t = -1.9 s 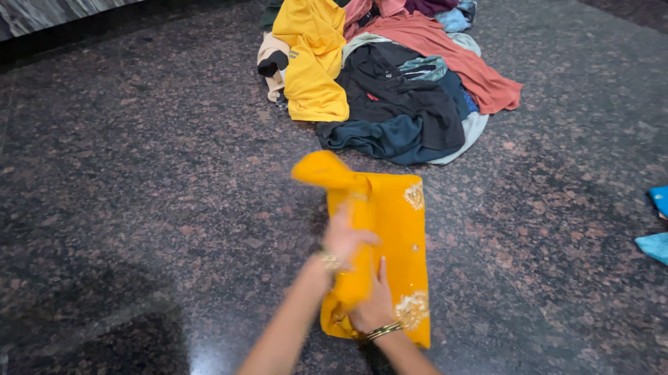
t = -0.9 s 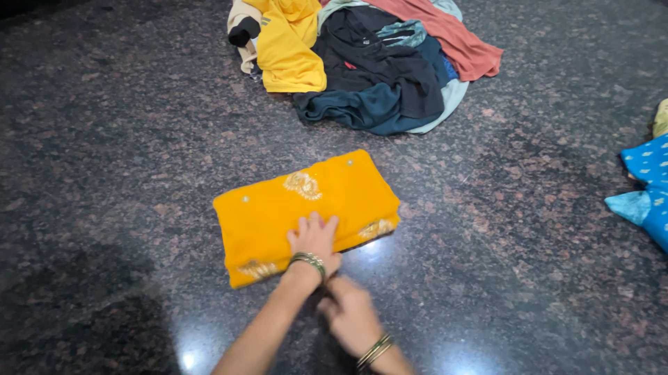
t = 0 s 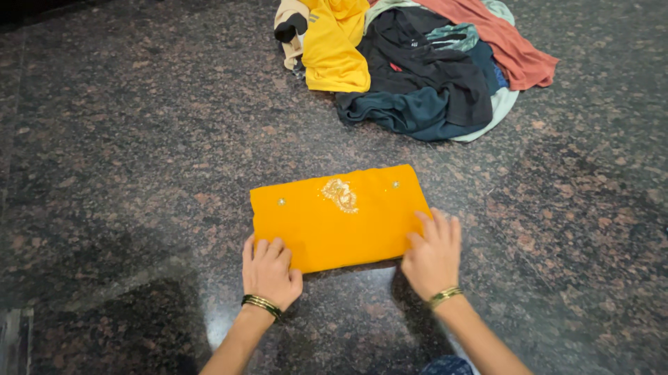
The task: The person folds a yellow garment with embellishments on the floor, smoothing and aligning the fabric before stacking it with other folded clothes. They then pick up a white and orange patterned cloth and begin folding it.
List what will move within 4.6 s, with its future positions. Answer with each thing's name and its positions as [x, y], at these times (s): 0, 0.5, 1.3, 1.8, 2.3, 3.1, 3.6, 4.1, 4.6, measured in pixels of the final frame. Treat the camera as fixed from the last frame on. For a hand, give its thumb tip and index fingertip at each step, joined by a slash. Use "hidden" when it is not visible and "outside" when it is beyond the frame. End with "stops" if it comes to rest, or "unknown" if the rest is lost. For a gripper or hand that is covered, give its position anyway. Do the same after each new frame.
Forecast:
yellow embellished saree: [338, 219] [354, 213] hidden hidden hidden hidden hidden hidden hidden
left hand: [293, 268]/[289, 258] [347, 243]/[333, 204] [647, 301]/outside outside outside outside outside outside outside
right hand: [414, 252]/[410, 238] [389, 222]/[403, 188] outside outside outside outside outside outside outside

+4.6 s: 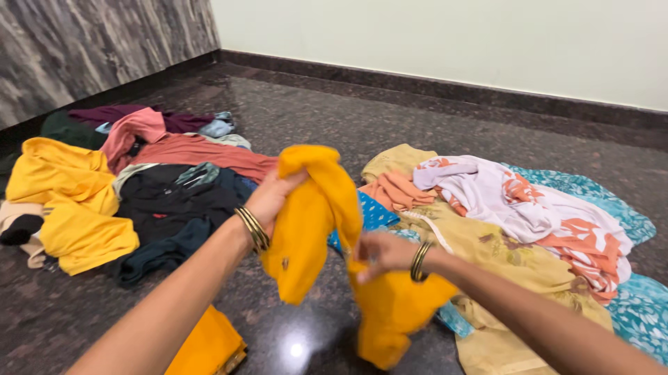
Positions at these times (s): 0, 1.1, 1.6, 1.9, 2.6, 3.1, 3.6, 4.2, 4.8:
yellow blouse: [344, 255] [357, 319] [371, 333] [362, 334] [358, 330] [349, 341] [353, 344] [360, 348] [356, 319]
left hand: [308, 171]/[319, 162] [290, 304]/[294, 303] [408, 329]/[398, 304] [405, 285]/[401, 269] [407, 270]/[398, 263] [289, 317]/[294, 292] [293, 328]/[286, 316] [289, 276]/[315, 254] [301, 261]/[299, 255]
right hand: [367, 283]/[362, 260] [453, 317]/[464, 309] [415, 257]/[418, 248] [429, 281]/[456, 278] [408, 281]/[404, 272] [403, 281]/[407, 278] [397, 282]/[402, 280] [394, 298]/[398, 297] [408, 255]/[413, 251]

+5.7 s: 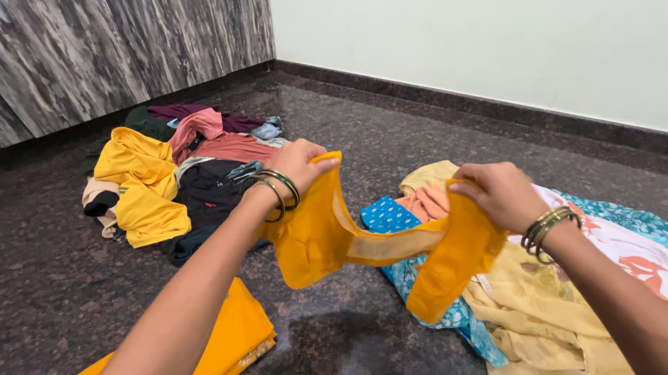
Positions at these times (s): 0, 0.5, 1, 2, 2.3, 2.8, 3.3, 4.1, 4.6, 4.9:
yellow blouse: [386, 240] [395, 239] [395, 246] [398, 273] [397, 259] [405, 258] [364, 199] [361, 255] [335, 237] [342, 337]
left hand: [336, 162]/[325, 167] [351, 160]/[342, 161] [366, 177]/[359, 185] [397, 207]/[405, 195] [412, 214]/[391, 204] [354, 212]/[350, 206] [358, 168]/[358, 165] [314, 219]/[318, 193] [295, 275]/[304, 270] outside
right hand: [451, 191]/[452, 190] [436, 197]/[434, 194] [421, 196]/[424, 202] [411, 200]/[417, 194] [418, 199]/[424, 193] [434, 192]/[440, 176] [432, 183]/[436, 179] [414, 213]/[410, 206] [396, 257]/[390, 249] outside

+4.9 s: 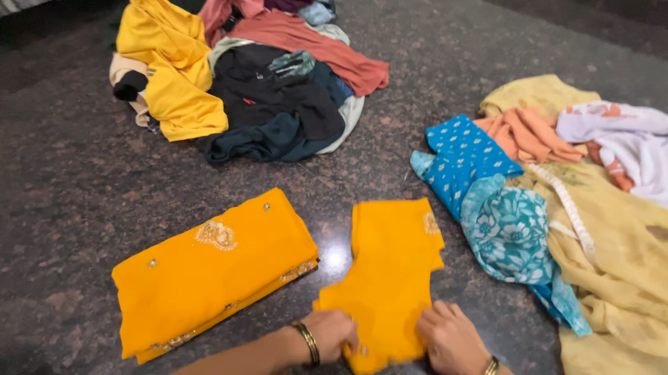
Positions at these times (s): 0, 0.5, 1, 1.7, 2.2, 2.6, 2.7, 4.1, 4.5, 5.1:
yellow blouse: [386, 281] [379, 279] [373, 283] [381, 284] [383, 287] [382, 287] [381, 288] [383, 284] [385, 287] [387, 292]
left hand: [337, 353]/[349, 350] [354, 249]/[367, 243] [349, 233]/[351, 225] [375, 227]/[386, 211] [380, 246]/[384, 225] [368, 230]/[368, 231] [368, 233]/[373, 231] [354, 241]/[363, 236] [347, 242]/[359, 238] [349, 252]/[356, 250]
right hand: [430, 338]/[424, 333] [360, 256]/[371, 237] [410, 270]/[404, 255] [415, 272]/[412, 260] [416, 273]/[413, 261] [416, 274]/[413, 260] [419, 273]/[418, 258] [380, 254]/[374, 241] [394, 264]/[385, 245] [390, 266]/[393, 261]

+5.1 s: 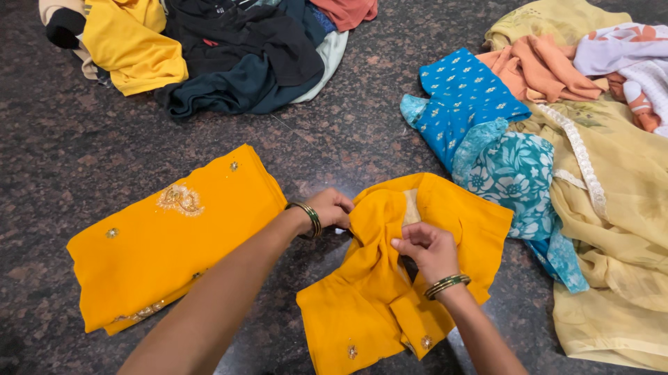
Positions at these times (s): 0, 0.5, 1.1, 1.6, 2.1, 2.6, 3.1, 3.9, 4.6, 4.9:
yellow blouse: [391, 271] [387, 268] [387, 264] [399, 263] [374, 269] [388, 254] [387, 257] [372, 261] [377, 268] [373, 261]
left hand: [347, 224]/[355, 221] [334, 210]/[344, 206] [323, 193]/[328, 178] [395, 270]/[401, 229] [338, 248]/[351, 224] [372, 229]/[363, 222] [373, 248]/[348, 242] [335, 285]/[322, 274] [349, 254]/[356, 227] [333, 252]/[346, 249]
right hand: [396, 242]/[399, 236] [420, 243]/[426, 235] [443, 238]/[454, 219] [462, 206]/[463, 201] [405, 246]/[406, 237] [425, 278]/[462, 277] [439, 279]/[456, 264] [431, 305]/[441, 309] [381, 280]/[378, 242] [382, 345]/[375, 314]

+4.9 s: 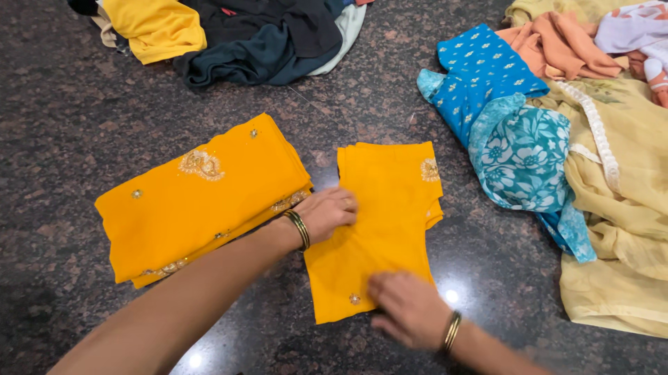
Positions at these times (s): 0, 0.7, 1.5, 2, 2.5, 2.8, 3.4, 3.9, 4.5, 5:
yellow embellished saree: [200, 200] [200, 200] [200, 200] [192, 181] [195, 215] [174, 223] [170, 193] [65, 210] [181, 214] [197, 256]
yellow blouse: [376, 229] [400, 213] [405, 231] [389, 256] [417, 230] [415, 224] [296, 184] hidden hidden hidden
left hand: [338, 219]/[351, 218] [359, 227]/[357, 199] [392, 245]/[384, 226] [289, 228]/[281, 193] [271, 240]/[271, 211] [288, 226]/[299, 208] [204, 149]/[240, 85] [293, 259]/[299, 202] [192, 227]/[153, 233] [218, 155]/[212, 159]
right hand: [378, 306]/[374, 278] [422, 243]/[421, 241] [455, 220]/[464, 207] [392, 255]/[410, 233] [420, 239]/[424, 227] [427, 229]/[424, 217] [310, 190]/[321, 168] [364, 180]/[378, 170] [332, 152]/[363, 137] [356, 141]/[356, 139]

